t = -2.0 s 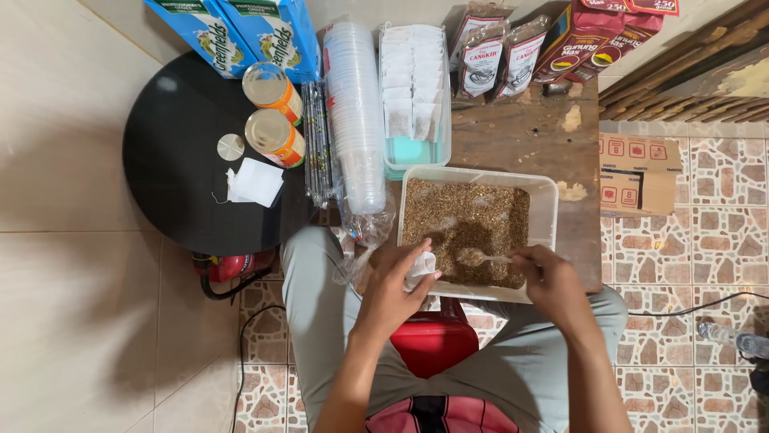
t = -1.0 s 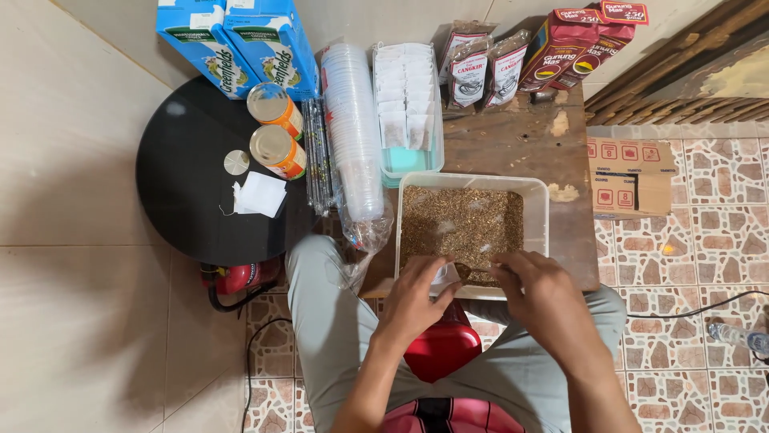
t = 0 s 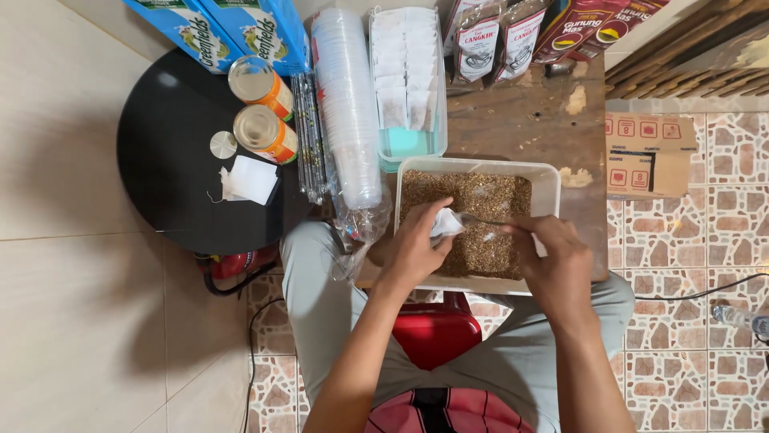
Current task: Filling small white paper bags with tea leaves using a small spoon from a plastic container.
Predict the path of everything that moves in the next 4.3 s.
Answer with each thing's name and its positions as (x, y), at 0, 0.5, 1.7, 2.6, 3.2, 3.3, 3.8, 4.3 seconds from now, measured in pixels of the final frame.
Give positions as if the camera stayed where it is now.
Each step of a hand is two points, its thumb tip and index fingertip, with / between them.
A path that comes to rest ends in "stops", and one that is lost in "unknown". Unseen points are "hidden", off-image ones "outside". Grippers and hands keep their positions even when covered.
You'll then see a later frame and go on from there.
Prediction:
small metal spoon: (485, 221) (472, 240) (521, 236) (490, 249) (505, 237) (494, 235) (435, 245) (444, 231)
small white paper tea bag: (446, 225) (424, 239) (446, 251) (449, 258) (424, 248) (411, 245) (398, 244) (386, 242)
left hand: (449, 237)/(449, 198) (434, 250)/(425, 202) (450, 261)/(453, 220) (458, 271)/(456, 229) (441, 261)/(426, 220) (425, 261)/(411, 219) (417, 255)/(398, 215) (405, 253)/(384, 216)
right hand: (510, 226)/(506, 224) (491, 237)/(492, 236) (555, 237)/(551, 237) (511, 249)/(509, 246) (544, 253)/(546, 244) (520, 238)/(519, 235) (447, 243)/(445, 238) (461, 230)/(457, 226)

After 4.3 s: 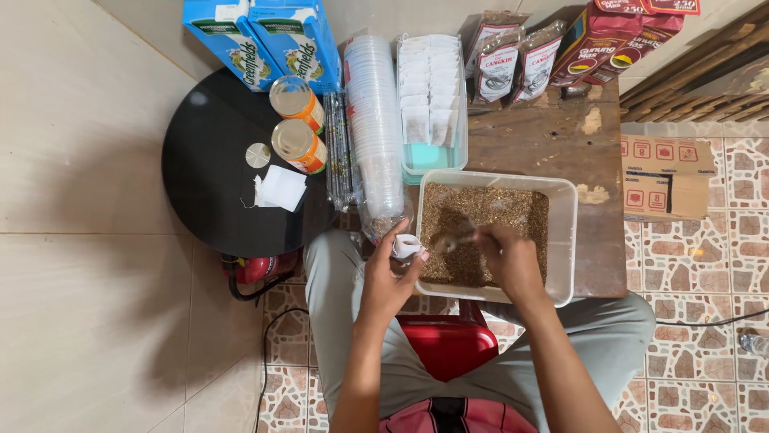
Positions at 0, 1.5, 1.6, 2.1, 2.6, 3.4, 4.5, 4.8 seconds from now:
small metal spoon: (461, 241) (450, 232) (489, 219) (489, 236) (505, 225) (540, 222) (544, 240) (521, 220)
small white paper tea bag: (406, 247) (415, 248) (415, 247) (419, 250) stops
left hand: (424, 258)/(405, 223) (433, 257)/(418, 223) stops
right hand: (478, 239)/(474, 236) (467, 237)/(464, 229) (506, 228)/(504, 221) (499, 257)/(502, 253) (509, 247)/(507, 241) (540, 270)/(542, 250) (558, 260)/(559, 270) (532, 245)/(525, 257)

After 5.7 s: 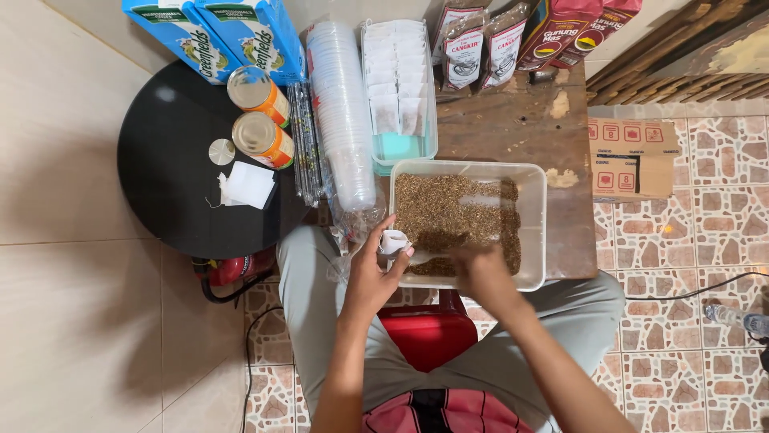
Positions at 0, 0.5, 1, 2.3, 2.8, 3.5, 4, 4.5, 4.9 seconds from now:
small metal spoon: (437, 255) (433, 268) (451, 249) (472, 237) (483, 239) (478, 240) (464, 251) (501, 254) (494, 262)
small white paper tea bag: (394, 243) (392, 241) (390, 242) (419, 249) (427, 251) (434, 253) (437, 258) (424, 241) (438, 245)
left hand: (408, 255)/(391, 218) (409, 251)/(391, 216) (407, 253)/(389, 218) (421, 260)/(420, 217) (430, 262)/(422, 216) (440, 268)/(434, 219) (450, 266)/(439, 220) (418, 243)/(419, 229) (439, 252)/(448, 242)
right hand: (455, 264)/(445, 263) (445, 271)/(433, 272) (465, 261)/(450, 253) (488, 242)/(479, 237) (511, 252)/(499, 243) (511, 249)/(499, 243) (477, 297)/(474, 251) (525, 262)/(520, 256) (520, 268)/(516, 266)

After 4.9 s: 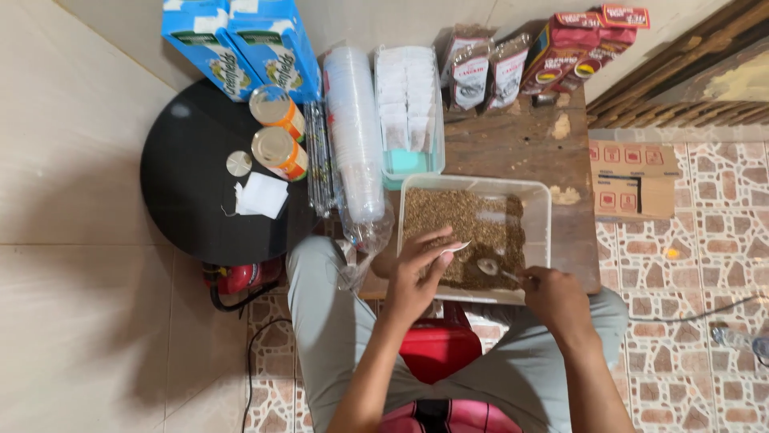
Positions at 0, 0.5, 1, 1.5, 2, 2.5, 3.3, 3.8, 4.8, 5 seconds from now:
small metal spoon: (502, 272) (496, 275) (493, 268) hidden hidden hidden hidden (484, 267) stops
small white paper tea bag: (449, 250) (442, 256) (458, 258) (452, 261) (457, 259) (455, 265) (456, 259) (411, 134) stops
left hand: (450, 257)/(459, 248) (441, 253)/(447, 245) (445, 257)/(454, 253) (444, 257)/(449, 254) (446, 255)/(451, 253) (445, 257)/(448, 252) (455, 272)/(448, 246) (377, 247)/(376, 233) (327, 244)/(328, 233) (295, 228)/(289, 223)
right hand: (527, 279)/(523, 277) (523, 286)/(518, 282) (479, 266)/(478, 249) (454, 258)/(451, 253) (456, 267)/(455, 264) (463, 260)/(463, 254) (461, 260)/(462, 251) (421, 132)/(421, 130) (407, 148)/(408, 118) (409, 151)/(407, 109)

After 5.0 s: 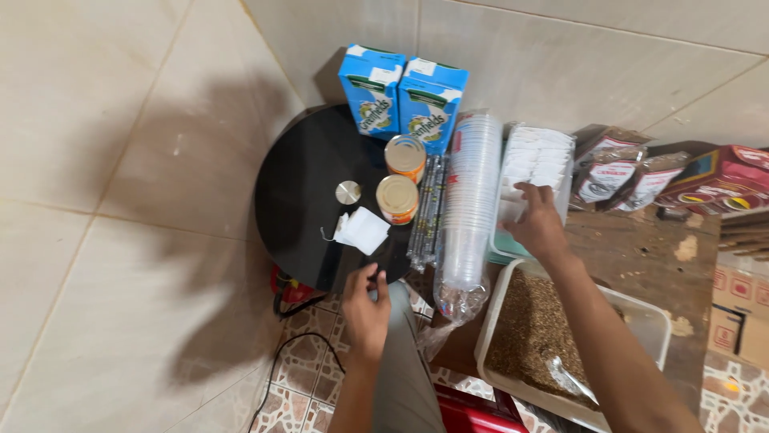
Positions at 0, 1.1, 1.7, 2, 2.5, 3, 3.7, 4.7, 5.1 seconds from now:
small white paper tea bag: (511, 209) (504, 229) stops
small white paper tea bag: (365, 230) (364, 229) (329, 205) (496, 326) outside (557, 418) (548, 408) (562, 429) (560, 432)
left hand: (380, 274)/(376, 268) (361, 230)/(362, 227) (314, 211)/(318, 204) (465, 321)/(468, 304) outside/(578, 393) (542, 410)/(547, 396) (553, 400)/(556, 393) (567, 425)/(561, 409) outside
right hand: (506, 227)/(517, 187) (543, 387)/(567, 361) (557, 390)/(573, 373) (553, 386)/(553, 369) outside/(584, 425) (634, 392)/(610, 421) (551, 411)/(548, 416) outside (572, 430)/(568, 424)

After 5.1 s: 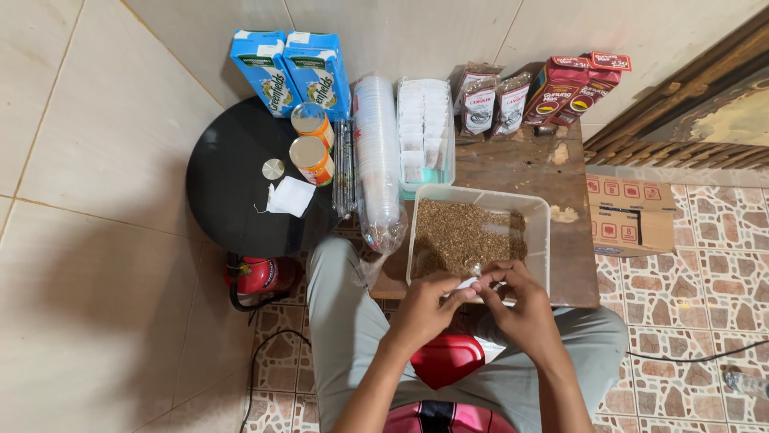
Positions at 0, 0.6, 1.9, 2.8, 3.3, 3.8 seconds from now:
small metal spoon: (476, 269) (488, 276) (490, 247) (498, 257) (509, 249) (509, 251)
small white paper tea bag: (466, 286) (421, 257) (420, 256) (437, 255) (447, 265) (448, 262)
left hand: (474, 294)/(477, 287) (425, 256)/(420, 252) (423, 255)/(419, 252) (442, 256)/(437, 248) (447, 258)/(443, 249) (458, 264)/(450, 254)
right hand: (480, 289)/(477, 286) (512, 283)/(508, 283) (496, 257)/(496, 256) (511, 257)/(506, 258) (534, 253)/(525, 256) (533, 255)/(524, 259)

